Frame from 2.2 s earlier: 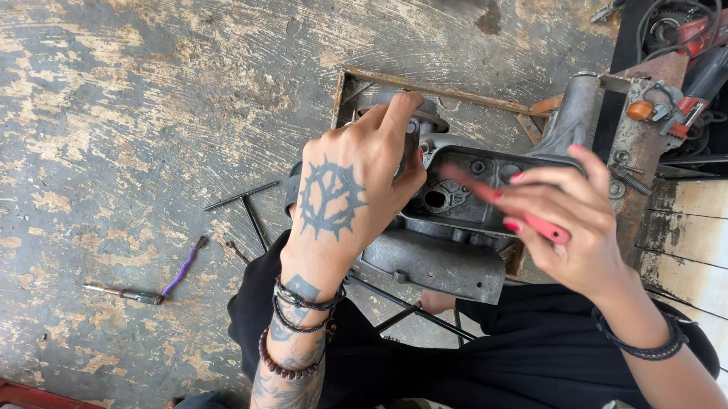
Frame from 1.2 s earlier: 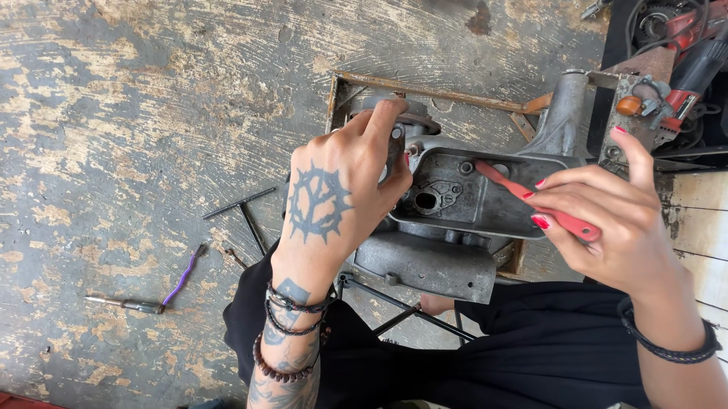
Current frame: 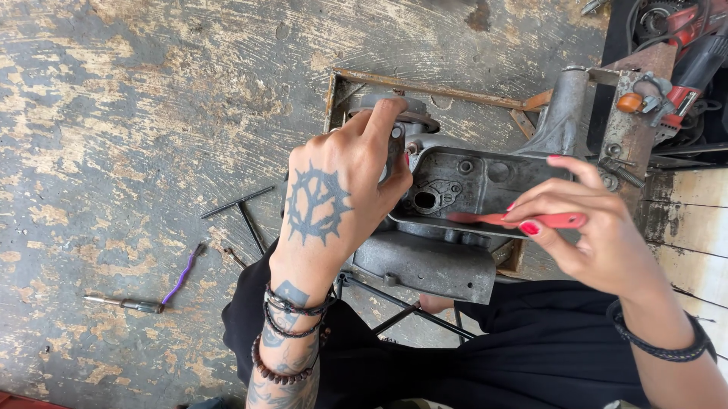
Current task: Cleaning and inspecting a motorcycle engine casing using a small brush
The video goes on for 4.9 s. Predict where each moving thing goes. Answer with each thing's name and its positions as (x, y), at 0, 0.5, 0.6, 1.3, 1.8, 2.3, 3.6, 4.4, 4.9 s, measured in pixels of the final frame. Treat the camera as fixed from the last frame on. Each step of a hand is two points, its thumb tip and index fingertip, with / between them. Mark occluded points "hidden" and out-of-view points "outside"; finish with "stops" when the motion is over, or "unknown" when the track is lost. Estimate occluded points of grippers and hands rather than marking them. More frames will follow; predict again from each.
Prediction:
red-handled small brush: (516, 219) (509, 220) (502, 219) (513, 194) (495, 181) (488, 195) (540, 191) (513, 216) (497, 216)
right hand: (521, 221)/(507, 225) (512, 228)/(495, 227) (503, 223)/(486, 222) (529, 205)/(505, 189) (507, 190)/(492, 174) (492, 211)/(482, 190) (564, 195)/(570, 204) (535, 227)/(533, 225) (519, 228)/(516, 225)

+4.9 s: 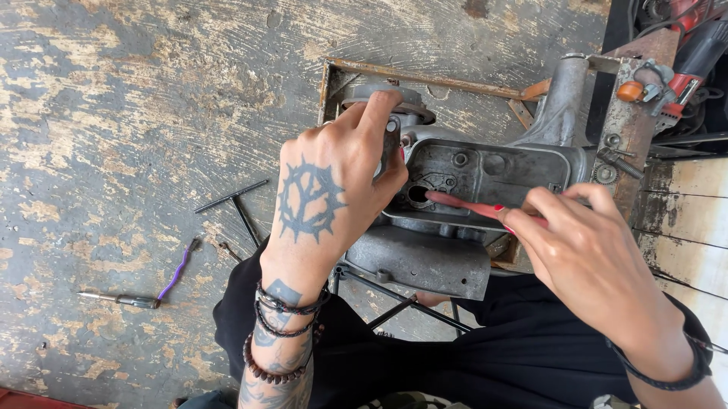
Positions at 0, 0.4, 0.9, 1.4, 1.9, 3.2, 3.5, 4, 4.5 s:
red-handled small brush: (493, 212) (495, 214) (489, 197) (477, 205) (486, 172) (470, 185) (471, 193) (474, 192) (477, 190)
left hand: (395, 150)/(390, 112) (394, 149)/(390, 113) (396, 149)/(393, 111) (397, 151)/(394, 115) (375, 148)/(369, 129) (360, 151)/(355, 132) (362, 157)/(358, 123) (361, 156)/(357, 131) (361, 145)/(356, 134)
right hand: (515, 225)/(512, 222) (519, 231)/(505, 220) (510, 214)/(512, 214) (512, 229)/(484, 211) (518, 185)/(487, 169) (528, 194)/(493, 188) (527, 206)/(485, 189) (518, 208)/(494, 194) (498, 210)/(499, 197)

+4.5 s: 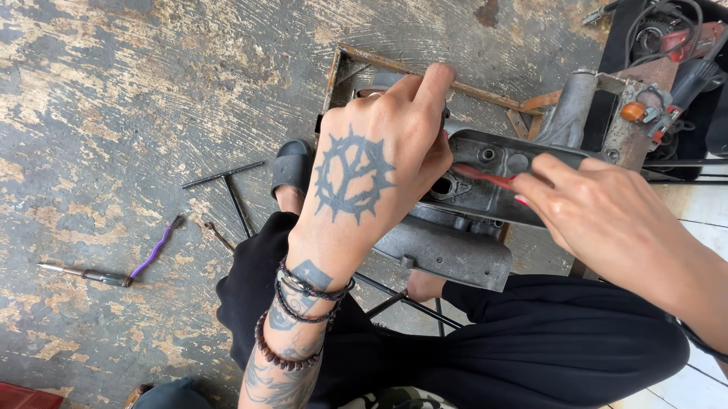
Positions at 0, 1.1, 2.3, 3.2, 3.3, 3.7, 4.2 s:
red-handled small brush: (510, 183) (510, 191) (503, 187) (494, 187) (496, 185) (508, 176) (491, 195)
right hand: (529, 203)/(530, 191) (529, 210)/(533, 202) (553, 212)/(517, 191) (508, 204)/(508, 196) (517, 203)/(514, 193) (552, 197)/(522, 177) (509, 213)/(507, 205)

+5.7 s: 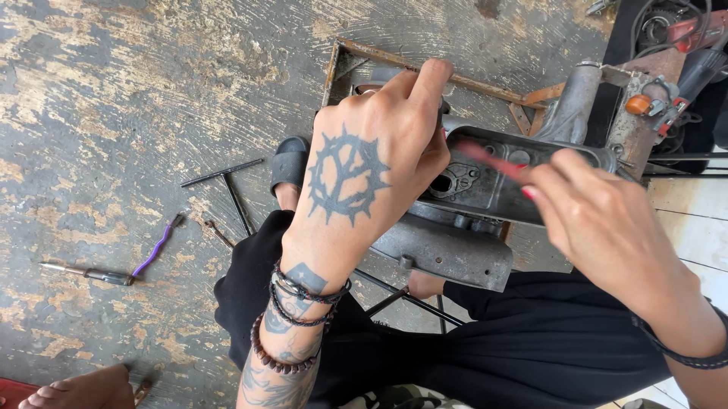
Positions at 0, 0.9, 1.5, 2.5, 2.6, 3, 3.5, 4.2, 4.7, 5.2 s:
red-handled small brush: (518, 174) (558, 171) (533, 171) (499, 168) (498, 167) (495, 172) (488, 179) (483, 174) (519, 187) (665, 241)
flat grey metal gasket plate: hidden hidden (442, 118) (439, 121) (439, 121) (434, 126) (434, 123) (431, 121) stops
left hand: (427, 123)/(432, 91) (423, 124)/(428, 100) (428, 124)/(438, 94) (429, 124)/(434, 99) (427, 121)/(433, 99) (425, 126)/(432, 90) (426, 124)/(432, 87) (432, 130)/(436, 85) (425, 129)/(437, 80) (437, 122)/(453, 82)
right hand: (530, 193)/(535, 182) (578, 192)/(583, 176) (552, 186)/(552, 178) (526, 174)/(525, 165) (520, 171)/(520, 163) (526, 179)/(513, 171) (510, 189)/(502, 181) (505, 174)/(497, 176) (525, 195)/(530, 187) (718, 216)/(678, 215)

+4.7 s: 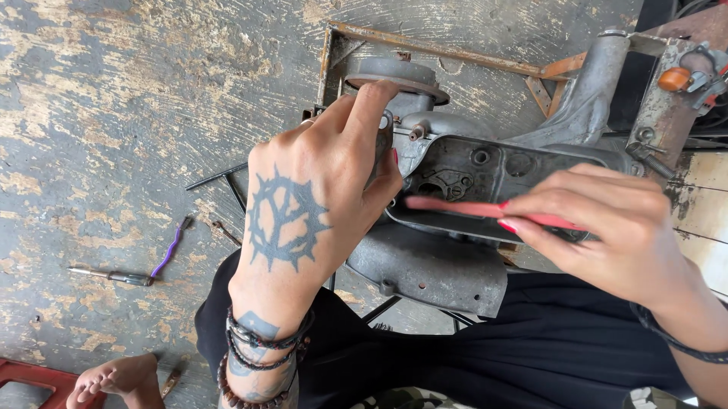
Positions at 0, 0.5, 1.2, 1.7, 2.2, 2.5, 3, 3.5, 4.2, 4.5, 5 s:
red-handled small brush: (498, 211) (689, 250) outside (692, 245) (620, 224) (501, 193) (502, 165) (559, 199) (635, 242) (594, 225) (542, 218)
flat grey metal gasket plate: (382, 145) (390, 140) (513, 195) (480, 142) (418, 122) (394, 122) (381, 120) (382, 124) (476, 122) (452, 57) (452, 58)
left hand: (383, 154)/(388, 102) (398, 145)/(411, 98) (509, 216)/(555, 154) (496, 161)/(480, 98) (428, 132)/(420, 85) (401, 139)/(395, 84) (385, 145)/(385, 84) (389, 145)/(385, 85) (497, 148)/(487, 86) (465, 77)/(441, 31) (473, 79)/(447, 27)
right hand: (504, 220)/(510, 212) outside/(707, 218) outside unknown

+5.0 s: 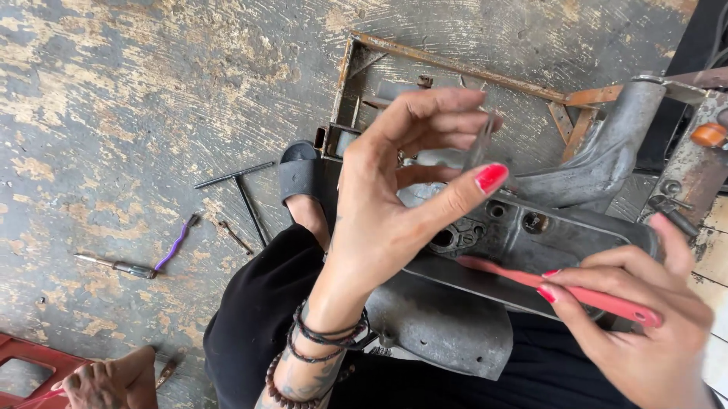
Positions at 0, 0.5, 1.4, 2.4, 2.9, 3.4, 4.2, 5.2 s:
red-handled small brush: (557, 290) (518, 291) (531, 284) (496, 281) (519, 277) (530, 281) (647, 275) (663, 287)
flat grey metal gasket plate: (481, 142) (483, 144) (483, 156) (468, 179) (463, 181) (475, 183) (515, 266) (469, 234)
left hand: (502, 173)/(479, 105) (501, 176)/(480, 104) (501, 181)/(480, 109) (491, 216)/(463, 132) (482, 217)/(464, 133) (493, 214)/(474, 134) (533, 306)/(552, 235) (466, 264)/(468, 229)
right hand: (548, 279)/(555, 281) (507, 301)/(531, 297) (530, 308)/(530, 281) (504, 294)/(508, 290) (528, 289)/(542, 296) (538, 293)/(549, 297) (685, 308)/(666, 281) (677, 299)/(666, 284)

